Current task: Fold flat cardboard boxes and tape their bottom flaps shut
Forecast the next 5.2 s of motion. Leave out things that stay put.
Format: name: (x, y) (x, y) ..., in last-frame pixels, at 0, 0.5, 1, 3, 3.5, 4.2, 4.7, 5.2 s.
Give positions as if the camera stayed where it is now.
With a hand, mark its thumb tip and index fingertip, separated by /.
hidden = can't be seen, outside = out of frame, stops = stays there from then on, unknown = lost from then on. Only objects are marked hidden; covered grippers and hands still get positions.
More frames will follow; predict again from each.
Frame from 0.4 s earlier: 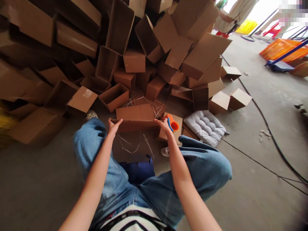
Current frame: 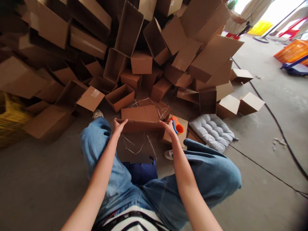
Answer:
left hand: (127, 120)/(117, 117) (126, 120)/(117, 117) (120, 121)/(111, 120) (121, 117)/(126, 117) (122, 119)/(126, 120) (128, 124)/(123, 120) stops
right hand: (160, 121)/(166, 120) (160, 121)/(165, 120) (153, 120)/(159, 118) (156, 119)/(154, 119) (155, 121)/(148, 126) (146, 129)/(154, 125) (146, 127)/(153, 127) (147, 128)/(153, 127)

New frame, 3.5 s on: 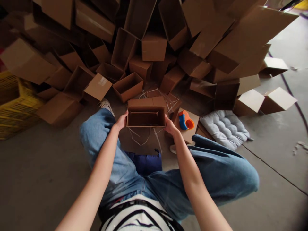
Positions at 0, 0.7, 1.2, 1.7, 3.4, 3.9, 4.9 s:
left hand: (130, 110)/(133, 112) (136, 116)/(130, 111) stops
right hand: (164, 114)/(156, 119) (154, 121)/(161, 118) stops

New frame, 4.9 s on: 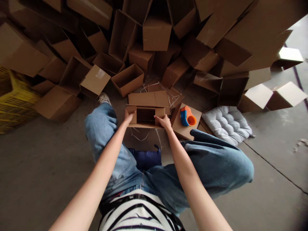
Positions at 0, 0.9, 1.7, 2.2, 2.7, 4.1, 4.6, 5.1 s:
left hand: (136, 111)/(130, 106) (136, 111)/(130, 106) (137, 111)/(130, 106) (138, 111)/(130, 105) (137, 113)/(130, 107) (139, 118)/(131, 108) (139, 115)/(131, 107) unknown
right hand: (154, 116)/(163, 115) (144, 125)/(150, 125) (143, 124)/(151, 124) (143, 122)/(151, 124) (143, 122)/(150, 123) (144, 116)/(147, 117) (145, 116)/(150, 105) (145, 124)/(149, 103)

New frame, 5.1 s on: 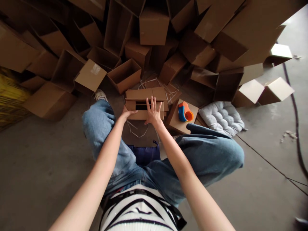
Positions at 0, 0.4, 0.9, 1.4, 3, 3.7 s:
right hand: (144, 120)/(147, 99) (144, 115)/(146, 99) (145, 116)/(146, 100) (146, 116)/(146, 101) (146, 117)/(145, 105) (146, 117)/(146, 106)

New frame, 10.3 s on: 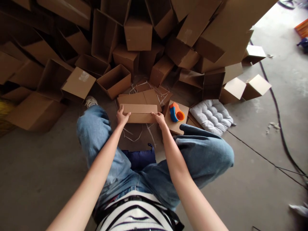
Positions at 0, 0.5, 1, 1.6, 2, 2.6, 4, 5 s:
orange and blue tape dispenser: (176, 113) (176, 113) (176, 113) (176, 113) (175, 112) (145, 106) (140, 111) (138, 112)
left hand: (130, 113)/(122, 104) (130, 113)/(119, 105) (133, 112)/(123, 108) (130, 113)/(120, 111) unknown
right hand: (152, 113)/(153, 113) (151, 113)/(155, 114) (151, 114)/(155, 114) (159, 110)/(164, 109) (174, 117)/(173, 116) (156, 98)/(157, 107) (149, 103)/(151, 113) (147, 103)/(148, 113)

